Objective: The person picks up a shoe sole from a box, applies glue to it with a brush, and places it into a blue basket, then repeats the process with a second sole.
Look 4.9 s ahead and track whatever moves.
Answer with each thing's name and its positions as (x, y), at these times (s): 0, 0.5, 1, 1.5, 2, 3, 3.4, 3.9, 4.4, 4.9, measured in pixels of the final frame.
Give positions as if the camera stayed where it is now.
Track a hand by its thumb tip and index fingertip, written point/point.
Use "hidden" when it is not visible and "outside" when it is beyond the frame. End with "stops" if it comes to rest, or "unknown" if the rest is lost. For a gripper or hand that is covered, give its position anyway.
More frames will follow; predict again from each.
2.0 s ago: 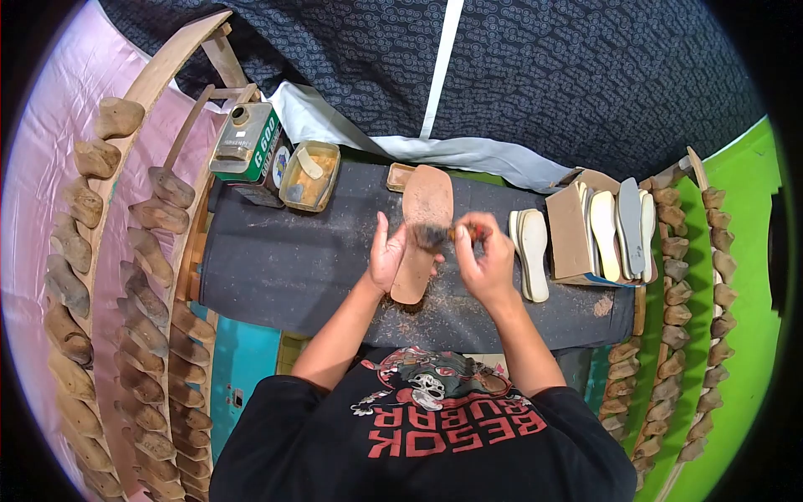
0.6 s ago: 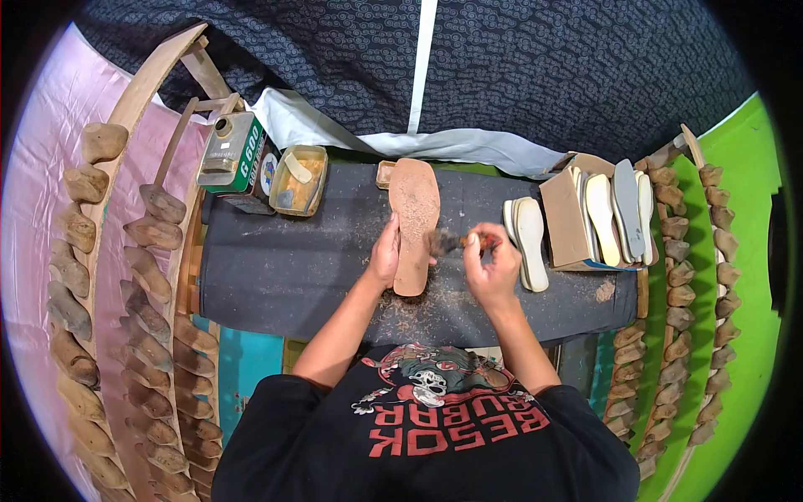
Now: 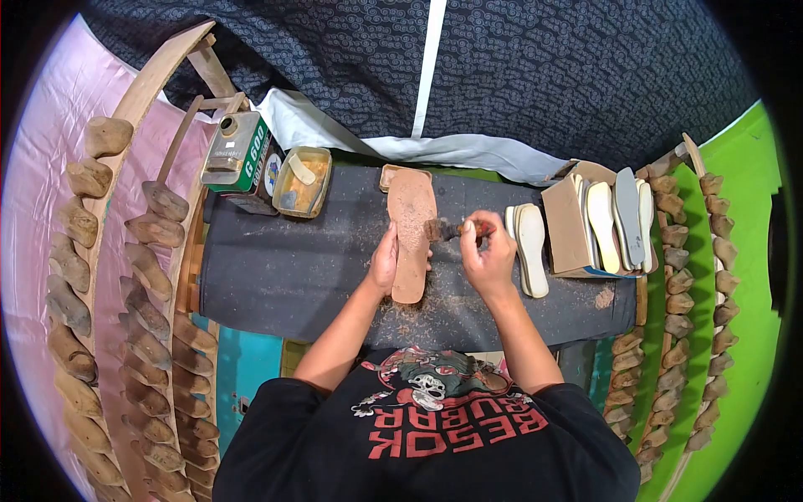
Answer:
brown shoe sole: (412, 235) (378, 237) (368, 247) (375, 239) (396, 210) (413, 190) (421, 193) stops
glue brush: (457, 231) (457, 181) (433, 176) (435, 177) (450, 208) (446, 228) (447, 216) (444, 216) (440, 221) (443, 223)
left hand: (393, 225)/(424, 225) (353, 227)/(383, 221) (343, 241)/(373, 232) (350, 230)/(381, 223) (369, 197)/(402, 191) (382, 171)/(418, 166) (391, 176)/(426, 173) stops
right hand: (467, 224)/(471, 220) (470, 175)/(468, 177) (435, 166)/(439, 169) (441, 166)/(444, 171) (480, 194)/(476, 195) (463, 220)/(465, 219) (463, 208)/(468, 205) (460, 209)/(464, 206) (455, 207)/(460, 206) (454, 211)/(455, 208)

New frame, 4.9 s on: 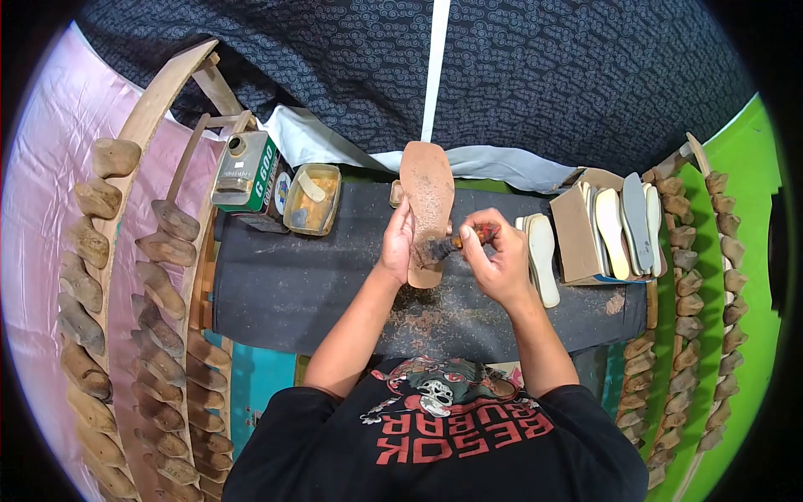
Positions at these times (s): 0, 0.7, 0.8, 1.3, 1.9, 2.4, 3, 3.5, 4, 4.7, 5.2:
brown shoe sole: (428, 213) (428, 212) (426, 211) (426, 214) (425, 219) (396, 230) (379, 239) (399, 213) (415, 208) (433, 214) (438, 218)
glue brush: (455, 242) (471, 231) (466, 249) (477, 244) (476, 243) (471, 181) (451, 190) (458, 240) (455, 263) (473, 246) (474, 249)
left hand: (402, 196)/(436, 189) (402, 197)/(432, 186) (397, 198)/(429, 189) (396, 198)/(429, 191) (393, 201)/(430, 196) (370, 219)/(401, 212) (350, 230)/(382, 221) (368, 200)/(403, 193) (385, 193)/(422, 189) (403, 193)/(441, 190) (408, 197)/(445, 195)
right hand: (466, 230)/(467, 227) (482, 224)/(485, 222) (484, 234)/(488, 232) (499, 231)/(501, 230) (497, 226)/(495, 226) (489, 171)/(487, 174) (459, 185)/(461, 187) (490, 226)/(486, 222) (473, 255)/(475, 250) (497, 240)/(496, 236) (490, 246)/(493, 243)

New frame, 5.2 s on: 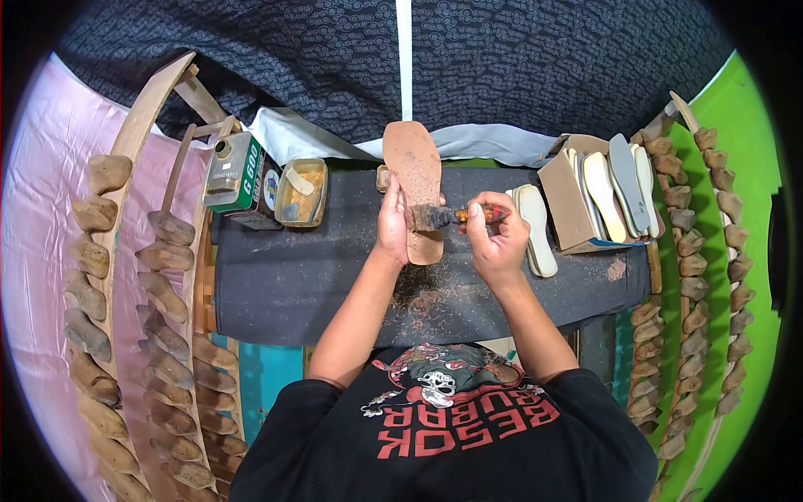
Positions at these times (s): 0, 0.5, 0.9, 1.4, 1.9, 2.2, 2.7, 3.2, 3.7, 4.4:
brown shoe sole: (419, 192) (417, 192) (421, 189) (406, 183) (416, 187) (409, 186) (414, 189) (413, 184) (403, 181) (403, 180)
glue brush: (454, 216) (451, 219) (453, 213) (462, 236) (472, 213) (469, 235) (466, 242) (460, 236) (452, 237) (470, 232)
left hand: (387, 175)/(424, 170) (385, 178)/(419, 171) (390, 174)/(426, 169) (376, 169)/(412, 160) (386, 172)/(421, 167) (381, 173)/(418, 167) (384, 175)/(420, 172) (382, 171)/(421, 165) (371, 168)/(408, 160) (374, 167)/(411, 157)
right hand: (470, 212)/(473, 208) (470, 213)/(473, 208) (468, 211)/(473, 206) (477, 230)/(480, 227) (490, 211)/(496, 206) (488, 224)/(492, 220) (481, 226)/(486, 224) (474, 226)/(479, 225) (470, 228)/(475, 226) (484, 223)/(490, 221)

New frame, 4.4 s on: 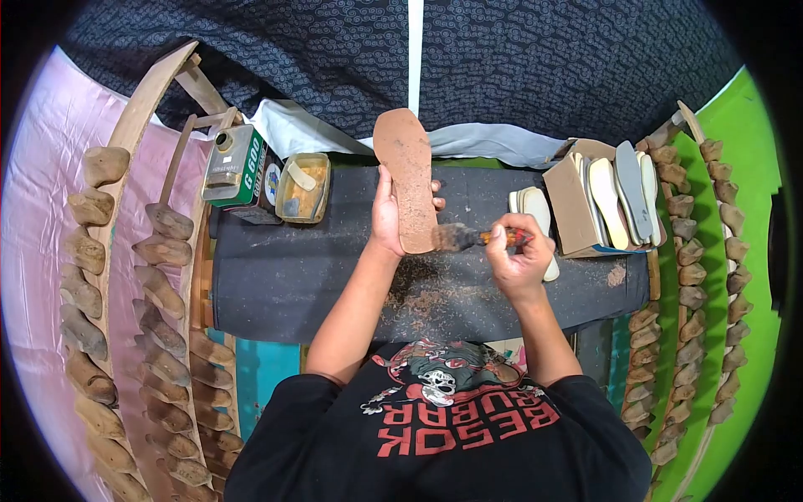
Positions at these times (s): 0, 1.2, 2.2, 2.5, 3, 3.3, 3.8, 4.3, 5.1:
brown shoe sole: (410, 181) (423, 180) (419, 179) (430, 186) (430, 203) (421, 199) (429, 206) (428, 216) (378, 254)
glue brush: (478, 237) (456, 234) (473, 237) (479, 223) (489, 197) (466, 226) (487, 207) (479, 199) (439, 173)
left hand: (380, 166)/(419, 157) (392, 164)/(431, 160) (390, 165)/(429, 160) (398, 171)/(438, 169) (404, 188)/(443, 185) (394, 186)/(428, 178) (403, 192)/(440, 186) (401, 203)/(438, 199) (351, 249)/(383, 241)
right hand: (493, 229)/(499, 227) (472, 224)/(477, 222) (490, 225)/(495, 224) (497, 216)/(499, 215) (504, 190)/(508, 189) (478, 219)/(483, 217) (499, 199)/(505, 199) (498, 194)/(502, 191) (456, 169)/(452, 171)

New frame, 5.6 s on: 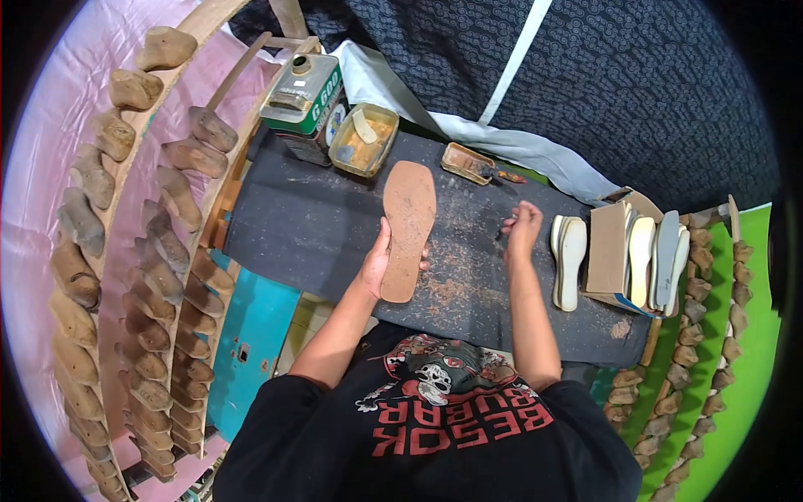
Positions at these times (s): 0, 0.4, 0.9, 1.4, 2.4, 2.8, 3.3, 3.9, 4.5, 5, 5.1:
brown shoe sole: (406, 231) (482, 273) (503, 260) (458, 269) (312, 406) (332, 424) (331, 429) (343, 406) (348, 397) stops
left hand: (375, 217)/(417, 217) (476, 242)/(496, 274) (484, 236)/(506, 255) (405, 274)/(435, 272) (271, 461)/(283, 449) (304, 472)/(312, 464) (304, 468)/(307, 460) (313, 435)/(315, 437) (319, 412)/(315, 429) (316, 411)/(314, 422) (314, 413)/(313, 422)
right hand: (524, 203)/(522, 203) (563, 214)/(518, 202) (590, 232)/(569, 226) (545, 236)/(515, 243) (296, 411)/(305, 413) (303, 424)/(315, 423) (312, 437)/(314, 431) (318, 407)/(327, 403) (322, 390)/(335, 379) (322, 388)/(330, 380) (327, 384)/(334, 378)

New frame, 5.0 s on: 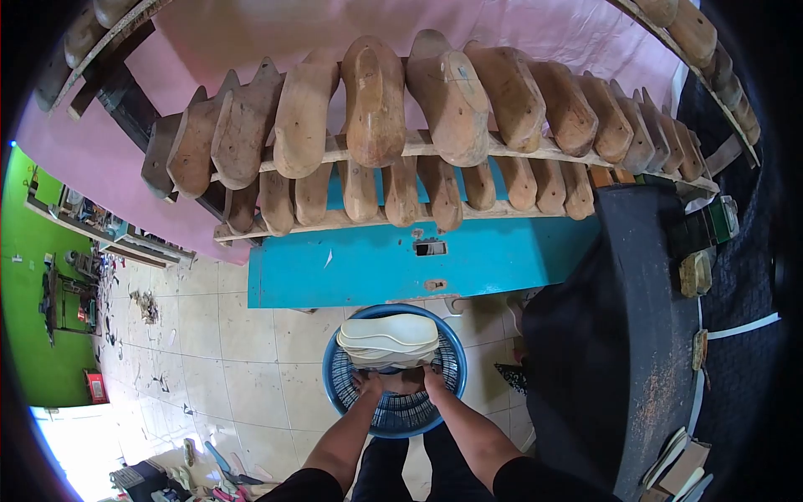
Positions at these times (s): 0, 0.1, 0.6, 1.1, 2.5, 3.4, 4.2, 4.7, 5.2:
left hand: (377, 368)/(351, 369) (376, 367)/(352, 368) (370, 382)/(356, 378) (366, 389)/(354, 376) (411, 403)/(410, 396) (659, 431)/(655, 427) (680, 452)/(673, 447) (676, 459)/(671, 447) (685, 449)/(677, 449)
right hand: (424, 362)/(431, 363) (426, 363)/(429, 364) (433, 371)/(430, 372) (453, 385)/(446, 384) (555, 452)/(545, 447) (658, 458)/(657, 451) (661, 481)/(666, 481) (654, 480)/(665, 479) (670, 479)/(676, 481)

